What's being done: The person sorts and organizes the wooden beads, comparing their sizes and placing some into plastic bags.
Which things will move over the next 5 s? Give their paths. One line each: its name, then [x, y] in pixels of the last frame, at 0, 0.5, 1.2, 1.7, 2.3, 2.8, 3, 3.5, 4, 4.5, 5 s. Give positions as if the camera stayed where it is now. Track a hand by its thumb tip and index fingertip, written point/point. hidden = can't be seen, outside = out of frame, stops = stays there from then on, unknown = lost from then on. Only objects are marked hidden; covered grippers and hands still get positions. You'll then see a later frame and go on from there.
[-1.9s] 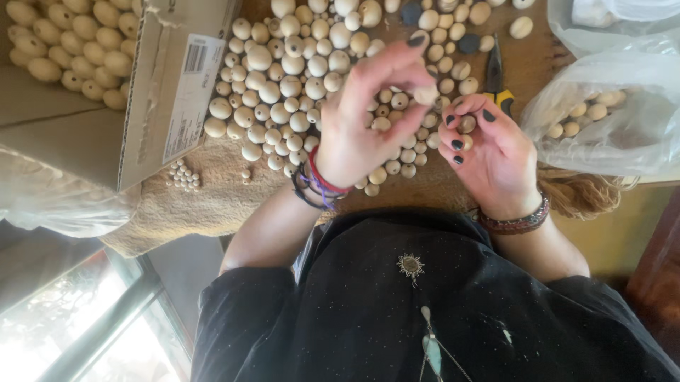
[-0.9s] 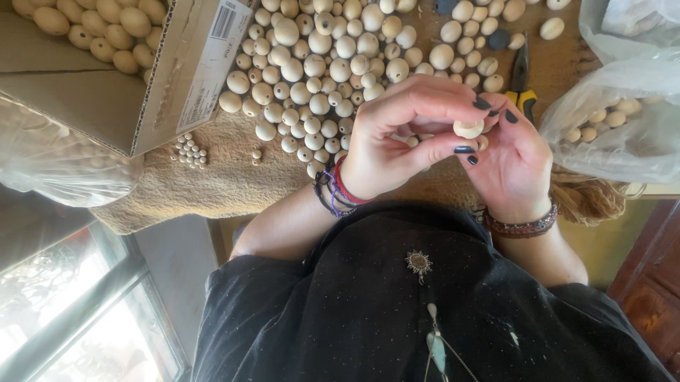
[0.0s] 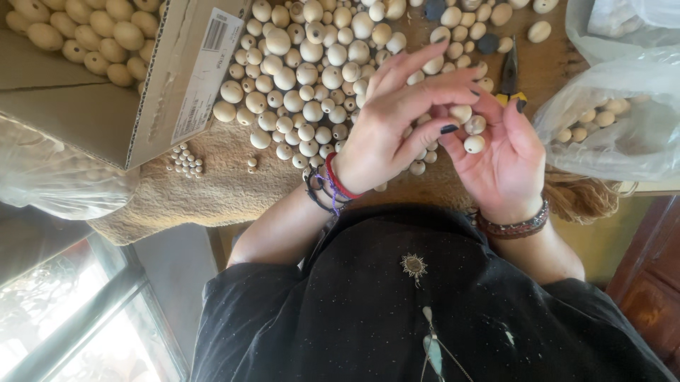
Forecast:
round pale wooden bead: [460, 112] [461, 106] [477, 105] [486, 97] [489, 98] [521, 92] [525, 94] [501, 107] hidden hidden hidden
pair of small wooden beads: [474, 135] [470, 126] [483, 122] [494, 114] [495, 115] [524, 109] [526, 112] [505, 125] [600, 159] outside [679, 206]
medium round wooden bead: hidden hidden outside [437, 3] [400, 32] hidden hidden hidden hidden hidden hidden
large round wooden bead: hidden hidden hidden hidden hidden hidden [448, 36] [470, 84] hidden hidden hidden
clear plastic bag with wooden beads: [610, 121] [610, 121] [610, 121] [610, 121] [610, 121] [610, 121] [610, 121] [610, 121] [610, 121] [632, 119] [604, 143]
left hand: [451, 118]/[465, 96] [384, 78]/[408, 56] outside [438, 5]/outside [403, 38]/[405, 1] [441, 23]/[451, 22] [445, 21]/[456, 16] [466, 101]/[480, 63] [560, 121]/[618, 82] [560, 107]/[616, 80] [548, 122]/[606, 104]
right hand: [514, 102]/[464, 87] [483, 111]/[455, 87] [486, 96]/[477, 97] [492, 89]/[483, 88] [497, 89]/[489, 90] [534, 86]/[526, 84] [536, 90]/[528, 90] [514, 101]/[504, 101] [513, 219]/[485, 236] [669, 157]/outside [674, 175]/[667, 180]

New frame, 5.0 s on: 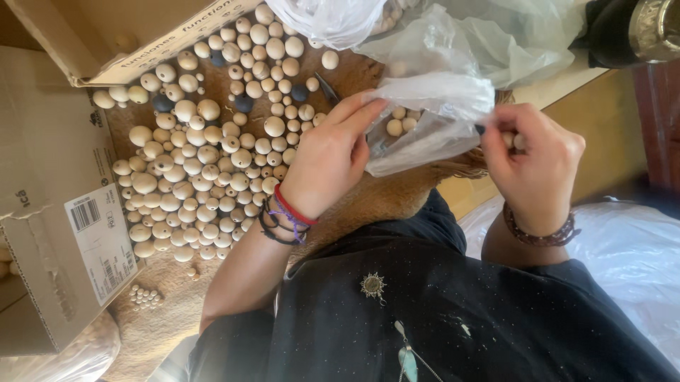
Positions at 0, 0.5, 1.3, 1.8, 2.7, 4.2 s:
pair of small wooden beads: [513, 141] [450, 137] hidden hidden hidden hidden
clear plastic bag with wooden beads: [427, 119] [439, 111] [437, 104] stops
thin white plastic bag: hidden hidden [275, 123] [200, 180] [212, 203] [243, 220]
left hand: [357, 137]/[385, 102] [342, 57]/[361, 40] [271, 148]/[256, 112] [189, 211]/[184, 177] [220, 217]/[188, 209] [255, 224]/[225, 208]
right hand: [494, 118]/[490, 125] [432, 121]/[434, 84] [380, 174]/[371, 178] [329, 91]/[318, 90] [336, 89]/[313, 86] [254, 221]/[242, 211]

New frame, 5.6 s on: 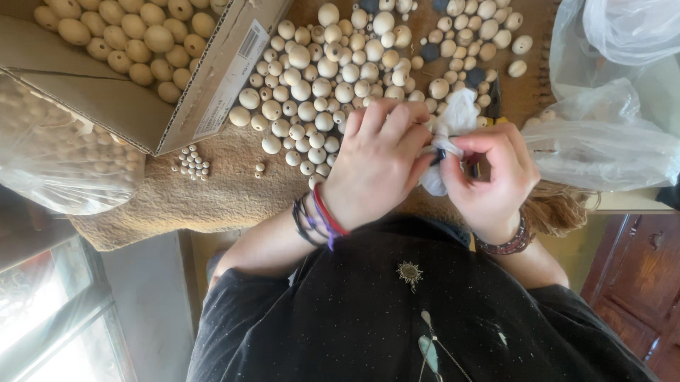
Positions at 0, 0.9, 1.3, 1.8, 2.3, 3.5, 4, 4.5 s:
thin white plastic bag: [446, 141] [434, 148] [441, 114] [433, 97] [487, 86] [459, 75] [450, 74] [460, 63]
left hand: [424, 157]/[416, 146] [443, 169]/[415, 147] [404, 120]/[412, 119] [399, 102]/[398, 79] [403, 132]/[417, 121] [458, 4]/outside [468, 1]/outside [421, 12]/outside
right hand: [457, 140]/[456, 141] [461, 132]/[462, 133] [472, 113]/[469, 109] [477, 121]/[492, 76] [536, 111]/[572, 70] [562, 40]/[559, 42] [486, 55]/[481, 45] [544, 43]/[545, 47]

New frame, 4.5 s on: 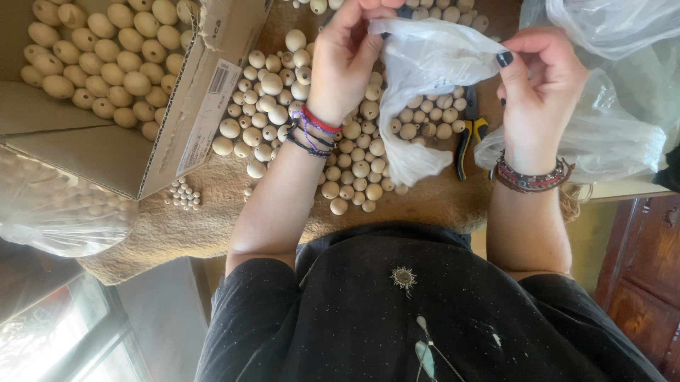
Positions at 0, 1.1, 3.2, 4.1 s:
thin white plastic bag: [425, 74] [446, 61] [429, 40] [434, 4]
left hand: [380, 30]/[395, 4] [384, 4]/outside [395, 16]/outside [408, 57]/[382, 38]
right hand: [505, 47]/[507, 50] [540, 4]/[522, 4] [472, 17]/[463, 12] [440, 53]/[446, 39]

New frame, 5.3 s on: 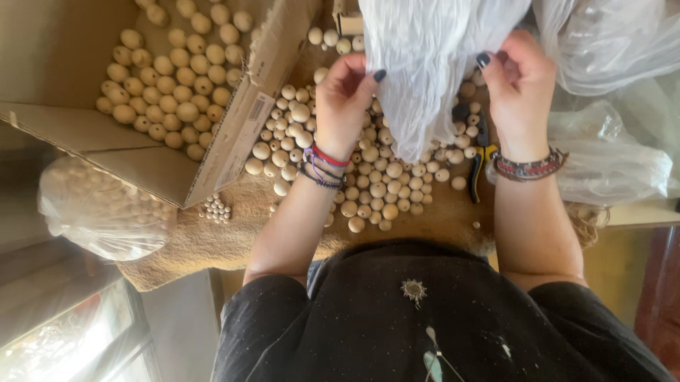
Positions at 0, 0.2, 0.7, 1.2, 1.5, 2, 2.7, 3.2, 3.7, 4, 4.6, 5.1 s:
thin white plastic bag: [433, 53] [436, 55] [454, 59] [447, 74] [434, 68] [427, 74] [427, 69] [433, 70] [447, 69] [400, 70] [427, 82] [420, 89]
left hand: [380, 77]/[377, 65] [391, 75]/[387, 69] [382, 74]/[390, 68] [399, 76]/[388, 85] [350, 55]/[363, 58] [397, 83]/[390, 57] [400, 86]/[393, 81] [384, 86]/[385, 90] [402, 86]/[406, 77] [350, 71]/[363, 71] [328, 77]/[335, 57] [376, 89]/[331, 46]
right hand: [480, 48]/[476, 47] [485, 52]/[479, 47] [520, 51]/[509, 54] [544, 47]/[527, 42] [553, 33]/[543, 23] [457, 85]/[453, 83] [474, 92]/[479, 63] [502, 67]/[517, 16] [504, 58]/[521, 23] [558, 46]/[548, 44] [531, 59]/[527, 101] [504, 118]/[486, 116]

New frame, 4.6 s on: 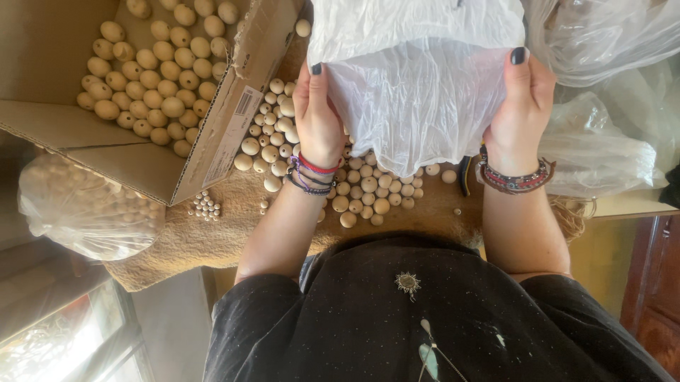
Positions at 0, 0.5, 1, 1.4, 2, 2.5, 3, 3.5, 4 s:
thin white plastic bag: [416, 74] [410, 81] [471, 145] [336, 174] [282, 283] [229, 325] hidden hidden hidden
left hand: [318, 70]/[324, 49] [366, 82]/[319, 37] [393, 187]/[392, 100] [353, 179]/[336, 153] [291, 266]/[299, 267] [221, 321]/[190, 293] [248, 263]/[218, 250] [275, 207]/[265, 197] [284, 182]/[284, 180]
right hand: [520, 51]/[516, 93] [493, 110]/[476, 109] [568, 129]/[428, 138] [442, 226]/[423, 221] [524, 242]/[516, 235] [466, 196]/[463, 193] [331, 258]/[318, 239] [371, 205]/[367, 197] [409, 180]/[406, 177]

